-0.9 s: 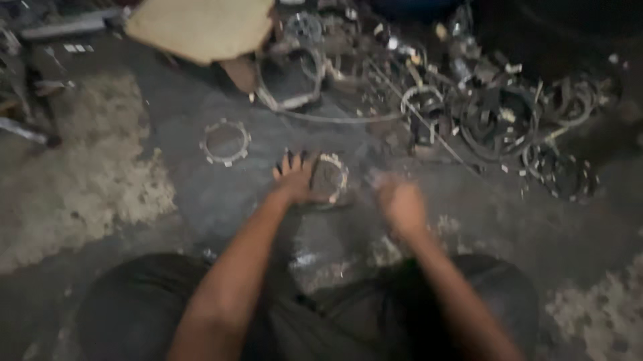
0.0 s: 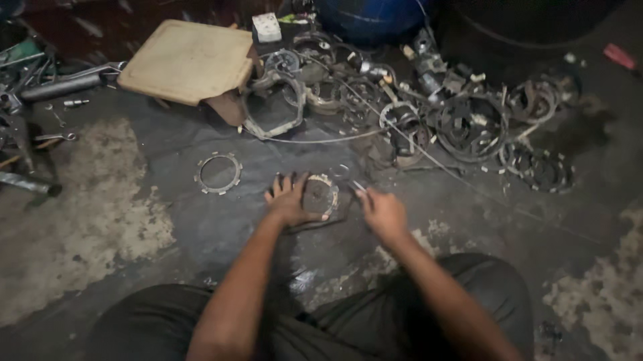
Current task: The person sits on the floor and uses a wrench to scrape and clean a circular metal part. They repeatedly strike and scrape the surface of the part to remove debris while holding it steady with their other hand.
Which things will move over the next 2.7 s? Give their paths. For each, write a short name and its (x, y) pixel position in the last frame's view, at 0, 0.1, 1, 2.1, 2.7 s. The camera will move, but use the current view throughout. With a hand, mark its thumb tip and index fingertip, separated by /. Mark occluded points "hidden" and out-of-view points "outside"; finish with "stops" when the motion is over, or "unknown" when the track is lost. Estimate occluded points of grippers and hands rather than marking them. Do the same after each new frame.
silver open-end wrench: (356, 186) (351, 190) (378, 174) (381, 157) (357, 186)
right hand: (359, 196)/(369, 201) (358, 197)/(370, 203) (379, 187)/(387, 195) (370, 187)/(367, 187) (370, 199)/(376, 200)

